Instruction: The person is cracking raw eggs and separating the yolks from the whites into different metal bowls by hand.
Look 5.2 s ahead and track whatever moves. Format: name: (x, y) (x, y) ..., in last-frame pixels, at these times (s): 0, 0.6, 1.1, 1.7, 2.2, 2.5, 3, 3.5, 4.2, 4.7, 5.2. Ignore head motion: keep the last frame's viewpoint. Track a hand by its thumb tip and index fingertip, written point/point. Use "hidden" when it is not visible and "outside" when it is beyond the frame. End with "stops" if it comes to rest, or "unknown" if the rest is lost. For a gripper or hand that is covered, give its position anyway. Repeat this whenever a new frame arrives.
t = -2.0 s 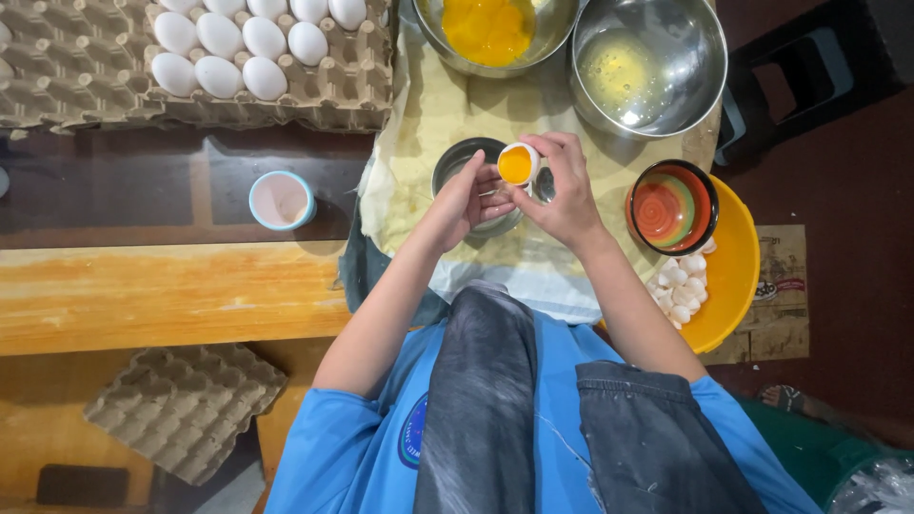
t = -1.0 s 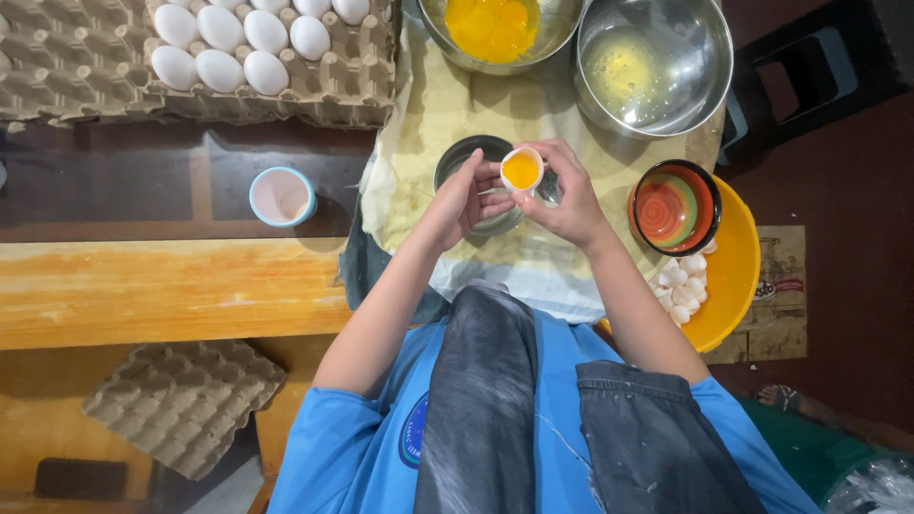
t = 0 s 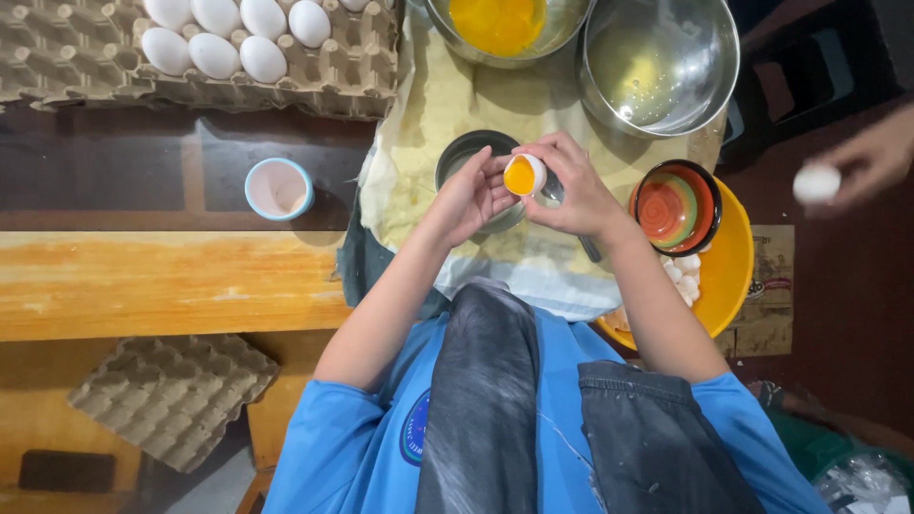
cracked white eggshell: (527, 174) (527, 174) (525, 170) (523, 165) (520, 164) (540, 151) (607, 121) (548, 128) (577, 187) (574, 190) (582, 207)
egg yolk: (518, 177) (517, 177) (512, 174) (510, 172) (491, 183) (493, 180) (506, 134) (521, 48) hidden hidden hidden
left hand: (488, 149)/(523, 161) (492, 155)/(519, 165) (489, 151)/(512, 162) (495, 147)/(517, 157) (496, 149)/(510, 160) (496, 148)/(520, 152) (520, 105)/(556, 98) (543, 13)/(577, 0) outside outside outside
right hand: (519, 201)/(516, 153) (520, 200)/(513, 152) (519, 195)/(514, 148) (520, 189)/(513, 141) (528, 186)/(509, 144) (539, 174)/(530, 129) (585, 142)/(608, 103) (535, 147)/(554, 107) (564, 205)/(585, 170) (561, 208)/(583, 171) (567, 223)/(593, 189)

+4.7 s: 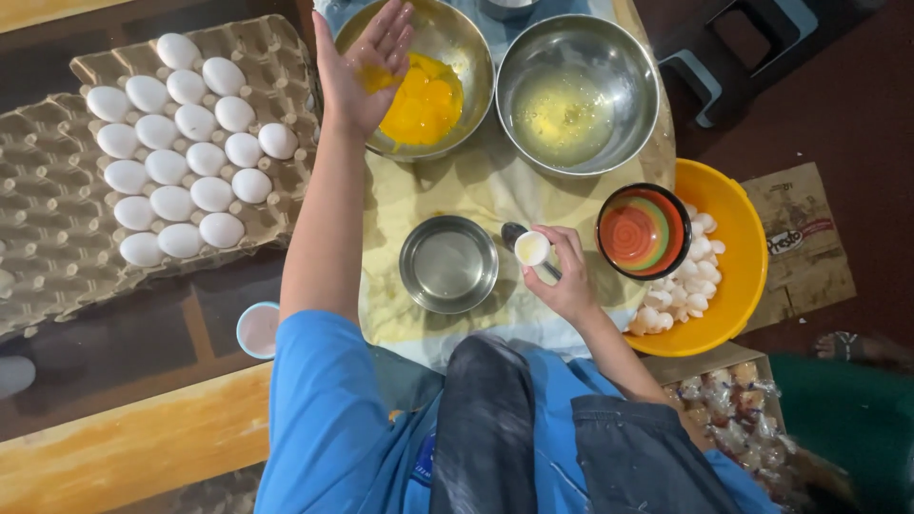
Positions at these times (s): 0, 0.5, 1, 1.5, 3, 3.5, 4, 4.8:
cracked white eggshell: (533, 248) (547, 260) (544, 269) (550, 263) (457, 60) hidden hidden (498, 84)
left hand: (317, 16)/outside (445, 27)/(454, 29) (455, 100)/(438, 69) (459, 129)/(433, 91) (368, 32)/(401, 31) (336, 44)/(387, 34) (339, 34)/(393, 25) (455, 43)/(490, 11)
right hand: (526, 268)/(536, 230) (538, 278)/(552, 240) (538, 284)/(548, 250) (543, 281)/(553, 248) (458, 81)/(463, 51) unknown

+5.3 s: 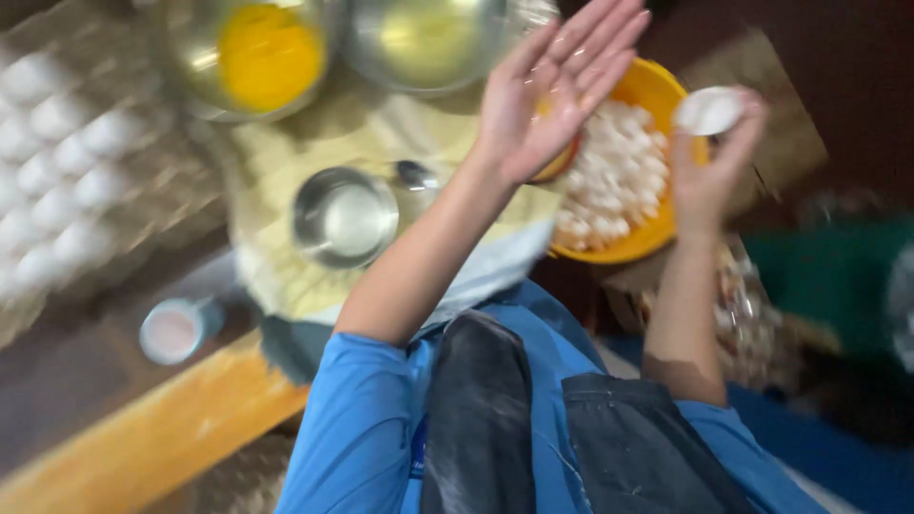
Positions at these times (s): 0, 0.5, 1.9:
cracked white eggshell: (708, 111) (717, 181) hidden
left hand: (555, 23)/(612, 1) (716, 118)/(758, 112) (747, 48)/(774, 30)
right hand: (684, 127)/(745, 96) (687, 192)/(723, 163) (815, 39)/(776, 46)

